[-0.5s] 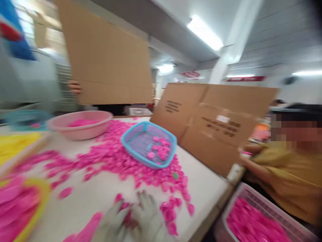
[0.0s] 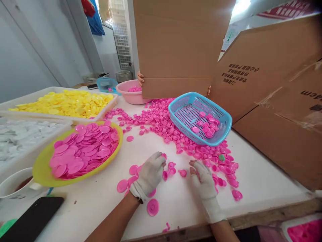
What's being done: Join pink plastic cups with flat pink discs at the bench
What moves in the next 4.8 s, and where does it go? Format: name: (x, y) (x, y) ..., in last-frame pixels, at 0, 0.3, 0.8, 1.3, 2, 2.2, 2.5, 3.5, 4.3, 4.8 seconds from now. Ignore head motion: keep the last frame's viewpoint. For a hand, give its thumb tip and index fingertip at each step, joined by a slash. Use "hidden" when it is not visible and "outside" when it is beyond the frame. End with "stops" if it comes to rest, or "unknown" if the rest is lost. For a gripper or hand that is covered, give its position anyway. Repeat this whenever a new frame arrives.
pink plastic cup: (183, 173) (180, 174) (183, 185) (180, 201) hidden hidden hidden hidden hidden hidden
flat pink disc: (164, 157) (166, 174) (178, 179) (177, 193) hidden hidden hidden hidden hidden hidden
pink plastic cup: hidden (163, 157) (163, 157) (163, 157) (163, 157) (163, 157) (163, 159) (178, 167) (175, 176) (187, 195)
flat pink disc: hidden hidden hidden hidden hidden hidden hidden (153, 163) (169, 172) (186, 191)
left hand: (163, 164)/(166, 168) (166, 175)/(166, 174) (180, 184)/(185, 182) (175, 195)/(179, 188) (150, 160)/(153, 161) (141, 168)/(142, 164) (143, 170)/(145, 171) (152, 163)/(153, 165) (167, 172)/(169, 174) (178, 186)/(175, 183)
right hand: (192, 172)/(188, 165) (181, 174)/(177, 170) (184, 181)/(183, 190) (182, 198)/(182, 201) (175, 172)/(166, 166) (175, 176)/(168, 175) (166, 161)/(162, 158) (181, 172)/(177, 173) (176, 173)/(174, 174) (186, 187)/(188, 197)

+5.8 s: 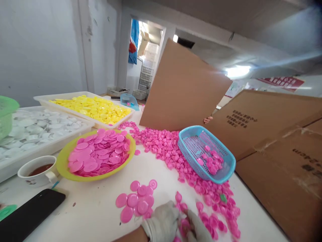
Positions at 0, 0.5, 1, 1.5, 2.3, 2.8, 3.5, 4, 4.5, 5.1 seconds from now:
pink plastic cup: (184, 225) (194, 232) (186, 228) (186, 226) (195, 211) hidden hidden hidden hidden hidden
flat pink disc: (183, 222) (193, 228) (186, 225) (186, 226) (193, 210) hidden hidden hidden hidden hidden
pink plastic cup: (184, 207) (184, 207) (184, 207) (184, 207) (184, 207) (184, 211) (186, 220) (184, 227) (185, 219) (195, 213)
flat pink disc: (153, 184) (153, 184) (153, 184) (153, 184) (153, 184) (166, 186) (183, 218) (183, 226) (185, 218) (195, 222)
left hand: (175, 223)/(175, 229) (179, 221)/(178, 222) (186, 223)/(184, 232) (185, 224)/(184, 224) (173, 197)/(171, 194) (166, 184)/(167, 186) (181, 216)/(181, 215) (181, 224)/(181, 222) (187, 228)/(185, 218) (191, 216)/(194, 213)
right hand: (187, 226)/(184, 210) (195, 229)/(196, 230) (187, 226)/(187, 224) (185, 220)/(187, 226) (200, 210)/(199, 207) (193, 214)/(188, 212) (185, 219)/(185, 216) (183, 221)/(185, 220) (184, 220)/(184, 219) (197, 222)/(195, 206)

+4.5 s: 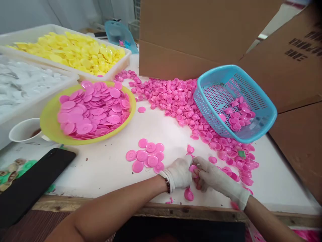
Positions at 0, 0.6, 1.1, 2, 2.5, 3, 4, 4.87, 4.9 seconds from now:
pink plastic cup: (194, 171) (209, 175) (206, 181) (281, 126) hidden hidden hidden hidden hidden
flat pink disc: (193, 168) (207, 180) (207, 188) (282, 125) hidden hidden hidden hidden hidden
pink plastic cup: (189, 156) (189, 156) (189, 156) (189, 156) (196, 169) (192, 174) (191, 175) hidden hidden
flat pink disc: (159, 147) (159, 147) (159, 147) (179, 159) (192, 167) (191, 171) (189, 171) hidden hidden
pink plastic cup: (190, 149) (190, 149) (190, 149) (190, 149) (190, 149) (190, 149) (190, 149) (195, 168) (195, 167)
flat pink disc: hidden hidden hidden hidden (162, 160) (162, 160) (162, 160) (191, 169) (191, 168)
left hand: (195, 178)/(194, 171) (206, 182)/(210, 179) (209, 190)/(216, 184) (162, 147)/(163, 146) (192, 166)/(193, 164) (196, 169)/(190, 169) (190, 173)/(189, 165) (187, 164)/(190, 163) (188, 163)/(190, 162)
right hand: (192, 172)/(193, 171) (208, 179)/(209, 167) (211, 185)/(208, 174) (213, 156)/(208, 148) (199, 168)/(196, 171) (190, 168)/(190, 169) (191, 170)/(192, 170) (200, 168)/(197, 165) (199, 167)/(197, 166)

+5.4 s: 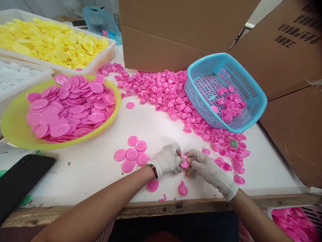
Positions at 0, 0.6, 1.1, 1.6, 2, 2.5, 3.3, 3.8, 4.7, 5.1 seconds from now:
pink plastic cup: (183, 189) (183, 189) (183, 189) (183, 189) (184, 176) (186, 178) (186, 176) (257, 87) hidden hidden
flat pink disc: hidden hidden (150, 174) (190, 162) (192, 175) (186, 173) (185, 173) (260, 85) hidden hidden
flat pink disc: (152, 185) (152, 185) (152, 185) (152, 185) (152, 185) (152, 185) (152, 185) (152, 185) (191, 164) (190, 166)
pink plastic cup: (206, 152) (206, 152) (206, 152) (206, 152) (206, 152) (206, 152) (206, 152) (206, 152) (194, 167) (191, 169)
left hand: (184, 158)/(182, 155) (186, 166)/(184, 157) (161, 143)/(162, 145) (183, 180)/(181, 180) (186, 172)/(187, 172) (186, 172)/(185, 174) (184, 177)/(186, 171) (154, 176)/(159, 175) (190, 163)/(191, 162) (192, 172)/(190, 165)
right hand: (185, 159)/(187, 160) (183, 160)/(183, 160) (176, 165)/(169, 164) (195, 165)/(189, 163) (194, 173)/(195, 178) (186, 171)/(187, 174) (183, 169)/(188, 171) (235, 140)/(234, 136) (193, 162)/(194, 161) (187, 163)/(189, 166)

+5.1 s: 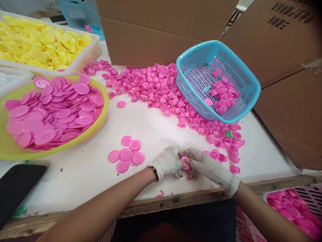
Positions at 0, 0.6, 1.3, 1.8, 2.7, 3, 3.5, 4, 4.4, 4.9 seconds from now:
flat pink disc: (126, 141) (126, 141) hidden hidden (182, 158) (183, 160) (182, 160) (195, 138) hidden hidden
pink plastic cup: hidden hidden hidden (193, 137) (187, 161) (184, 163) (183, 164) (196, 140) hidden hidden
flat pink disc: (135, 145) (135, 145) (135, 145) (135, 145) (135, 145) (135, 145) (135, 145) (135, 145) (145, 147) (175, 153)
pink plastic cup: hidden hidden hidden hidden hidden hidden hidden hidden (201, 150) (184, 153)
left hand: (188, 168)/(185, 161) (183, 166)/(183, 165) (140, 144)/(142, 140) unknown
right hand: (182, 159)/(185, 162) (179, 164)/(180, 164) (195, 134)/(194, 129) (191, 141)/(188, 137) (185, 157)/(187, 159) (181, 158)/(182, 159) (181, 156)/(183, 158) (200, 142)/(202, 139) (204, 153)/(200, 152) (186, 153)/(187, 149)

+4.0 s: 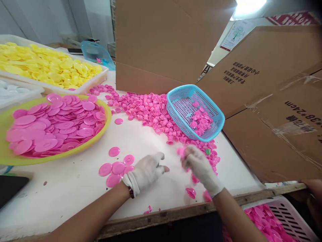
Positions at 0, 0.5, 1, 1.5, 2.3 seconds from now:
flat pink disc: (129, 160) (137, 160) (164, 165) (171, 166) (176, 171)
pink plastic cup: hidden (187, 165) (172, 166) (174, 170) (176, 175)
left hand: (166, 168)/(163, 162) (134, 159)/(137, 157) (168, 166)/(166, 163) (175, 177)/(173, 174) (180, 179)/(182, 168)
right hand: (185, 155)/(186, 153) (189, 168)/(186, 167) (174, 165)/(175, 162) (177, 170)/(177, 169) (181, 175)/(179, 166)

